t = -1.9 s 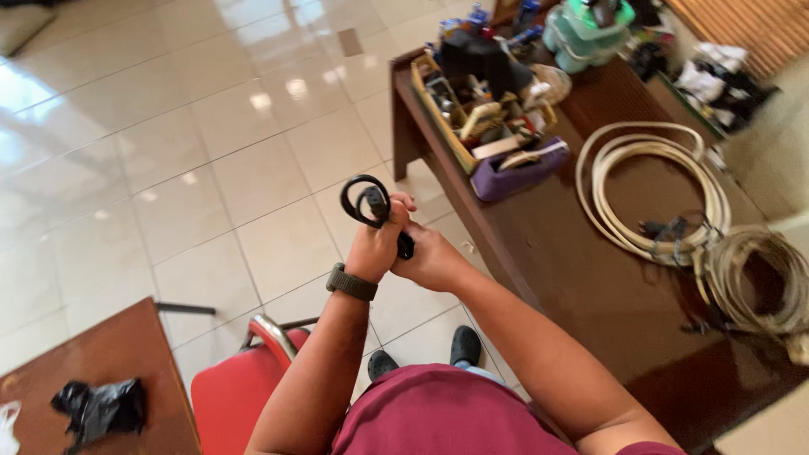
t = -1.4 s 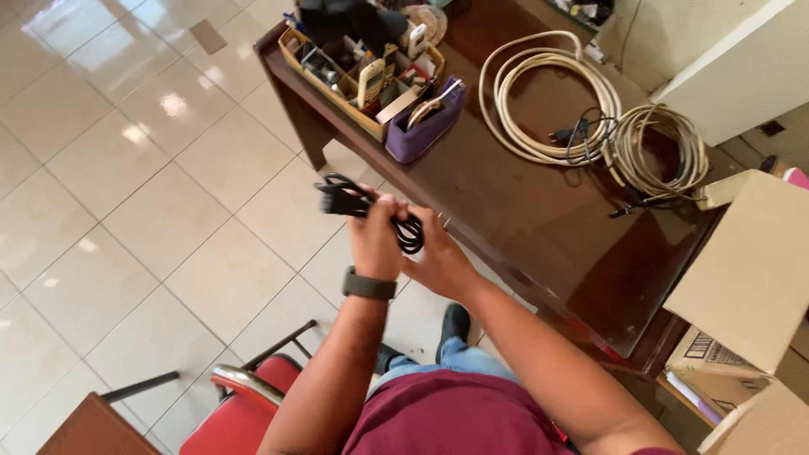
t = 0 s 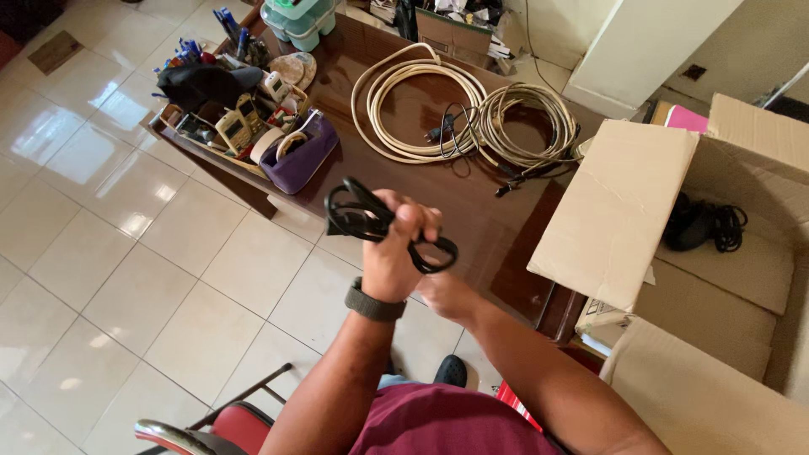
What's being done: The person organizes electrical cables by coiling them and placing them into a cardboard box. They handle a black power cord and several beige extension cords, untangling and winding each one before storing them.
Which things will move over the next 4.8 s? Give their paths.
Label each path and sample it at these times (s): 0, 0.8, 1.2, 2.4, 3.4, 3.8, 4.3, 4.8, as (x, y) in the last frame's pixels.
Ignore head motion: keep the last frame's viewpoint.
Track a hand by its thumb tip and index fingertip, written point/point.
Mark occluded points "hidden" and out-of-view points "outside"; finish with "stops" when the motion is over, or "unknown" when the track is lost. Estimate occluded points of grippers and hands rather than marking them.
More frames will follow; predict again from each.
thick black power cord: (383, 225) (437, 217) (522, 235) outside outside (761, 249) stops
left hand: (411, 209)/(400, 210) (456, 219)/(452, 224) (547, 249)/(547, 227) outside outside outside (589, 158)/(594, 155) (453, 127)/(455, 113)
right hand: (410, 273)/(402, 264) (474, 235)/(478, 226) (482, 289)/(526, 229) outside outside outside/(804, 279) outside (512, 117)/(523, 121)

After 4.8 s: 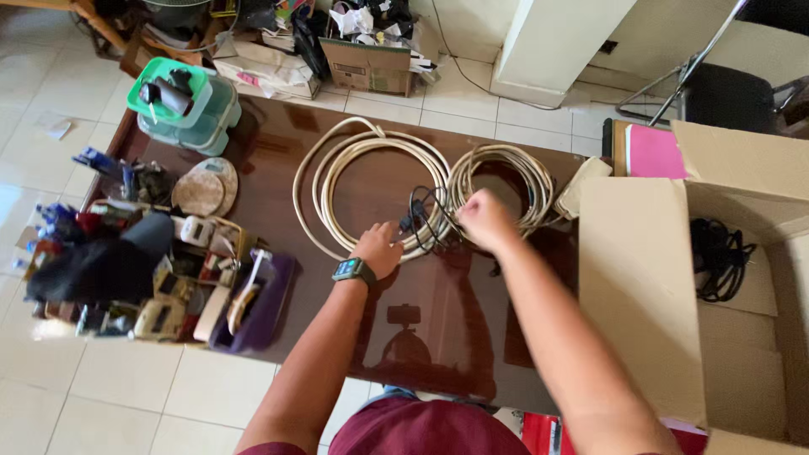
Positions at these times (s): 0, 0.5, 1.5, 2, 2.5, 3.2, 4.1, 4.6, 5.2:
thin black power cord: (426, 217) (412, 217) (455, 256) (438, 282) (375, 344) (372, 330) (383, 382) (421, 342) (437, 352)
left hand: (399, 244)/(395, 223) (410, 246)/(413, 218) (393, 280)/(387, 271) (309, 363)/(309, 357) (338, 364)/(358, 363) (382, 372)/(385, 353) (376, 363)/(350, 344) (443, 373)/(413, 346) (437, 394)/(446, 371)
right hand: (456, 212)/(468, 210) (425, 224)/(421, 220) (476, 287)/(479, 290) (480, 328)/(479, 324) (391, 370)/(382, 363) (374, 381)/(382, 369) (439, 411)/(431, 395) (433, 383)/(441, 371) (458, 383)/(455, 371)

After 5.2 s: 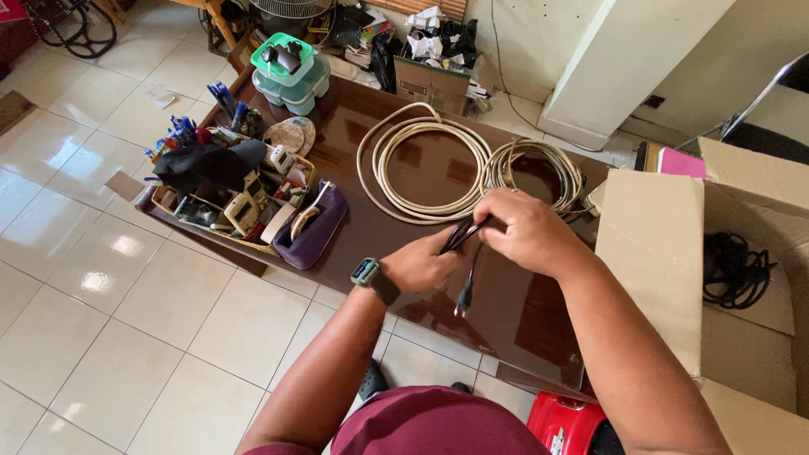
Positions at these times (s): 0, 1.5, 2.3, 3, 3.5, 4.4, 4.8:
thin black power cord: (463, 236) (456, 200) (444, 208) (477, 230) (608, 205) outside outside
left hand: (457, 261)/(467, 251) (443, 208)/(446, 197) (438, 198)/(446, 211) (460, 250)/(470, 243) (578, 227)/(576, 227) (773, 259)/(779, 245) (771, 252)/(794, 248)
right hand: (481, 234)/(482, 218) (446, 205)/(458, 185) (434, 212)/(444, 205) (454, 227)/(464, 221) (592, 199)/(600, 192) outside outside

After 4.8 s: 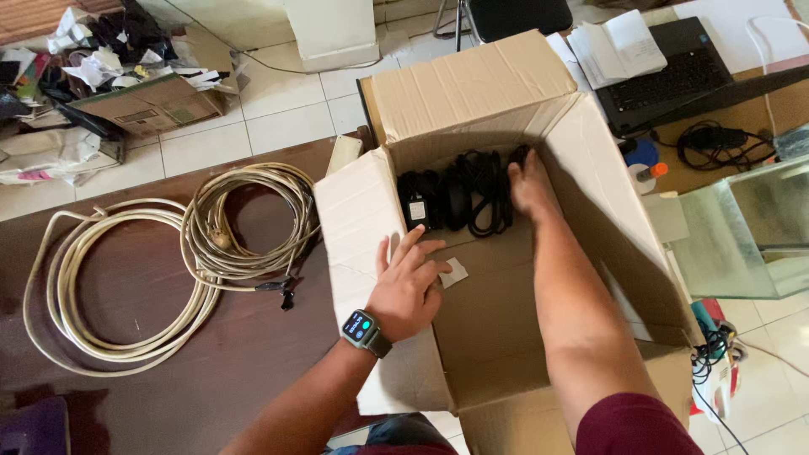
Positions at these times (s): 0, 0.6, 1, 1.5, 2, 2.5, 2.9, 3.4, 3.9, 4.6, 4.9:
thin black power cord: (520, 161) (512, 224) (512, 224) (512, 224) (512, 224) (512, 224) (512, 224) (512, 224) (512, 224) hidden hidden
grayish-beige extension cord: (252, 224) (252, 224) (252, 224) (235, 231) (288, 201) (263, 287) (240, 345) (295, 374) (248, 414) outside outside
left hand: (431, 286)/(445, 272) (370, 295)/(374, 263) (199, 277)/(180, 252) (176, 289)/(178, 248) (186, 226)/(195, 211) (197, 300)/(203, 295) (159, 326)/(169, 350) (229, 387)/(224, 375) (170, 449)/(165, 431) outside outside
right hand: (513, 161)/(532, 147) (502, 156)/(510, 139) (249, 231)/(245, 209) (175, 277)/(206, 252) (231, 223)/(229, 217) (194, 374)/(204, 342) (232, 338)/(242, 318) (273, 333)/(275, 293) (226, 391)/(187, 345) outside outside

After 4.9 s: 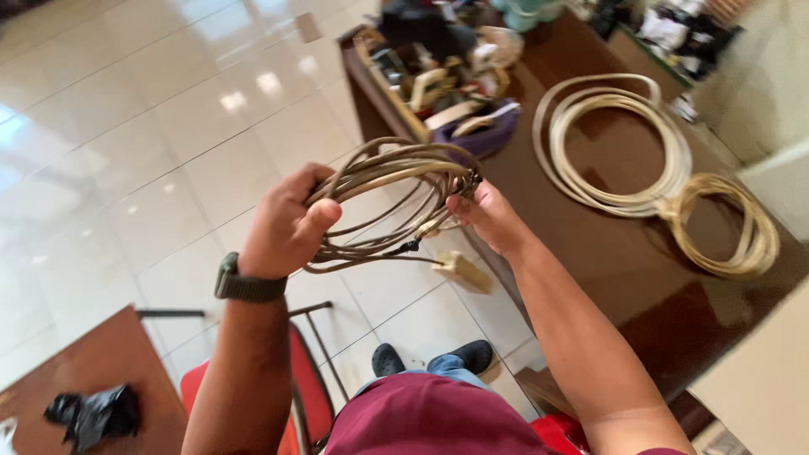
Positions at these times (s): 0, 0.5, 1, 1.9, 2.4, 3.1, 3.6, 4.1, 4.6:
grayish-beige extension cord: (389, 205) (280, 217) (269, 247) (319, 251) (333, 256) (332, 242) (349, 242) (383, 257) (379, 229)
left hand: (342, 201)/(337, 187) (269, 208)/(268, 214) (239, 241)/(233, 239) (271, 269)/(262, 259) (300, 252)/(298, 243) (302, 234)/(305, 235) (297, 231)/(318, 238) (288, 194)/(282, 211) (310, 219)/(288, 235)
right hand: (454, 201)/(448, 189) (360, 204)/(378, 191) (358, 226)/(353, 229) (383, 217)/(383, 215) (355, 226)/(351, 225) (368, 234)/(376, 229) (409, 225)/(395, 216) (439, 223)/(432, 216) (405, 214)/(407, 222)

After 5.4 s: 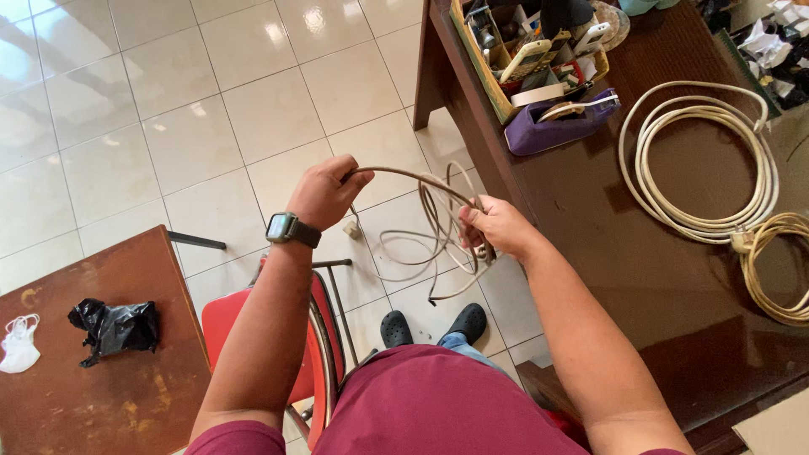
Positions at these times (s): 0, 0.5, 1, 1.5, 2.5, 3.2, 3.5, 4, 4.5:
grayish-beige extension cord: (442, 221) (437, 223) (413, 220) (426, 197) (521, 175) (510, 238) (459, 238) (408, 239) (431, 255)
left hand: (370, 175)/(352, 182) (362, 171)/(346, 177) (354, 196)/(345, 197) (450, 211)/(442, 187) (502, 206)/(485, 217) (452, 255)/(437, 257) (366, 184)/(351, 191) (333, 173)/(358, 171) (481, 227)/(481, 223)
right hand: (462, 207)/(463, 221) (474, 206)/(465, 218) (500, 191)/(495, 210) (468, 225)/(471, 237) (499, 228)/(493, 210) (577, 206)/(562, 227) (545, 219)/(543, 247) (488, 238)/(481, 236) (458, 231)/(455, 245)

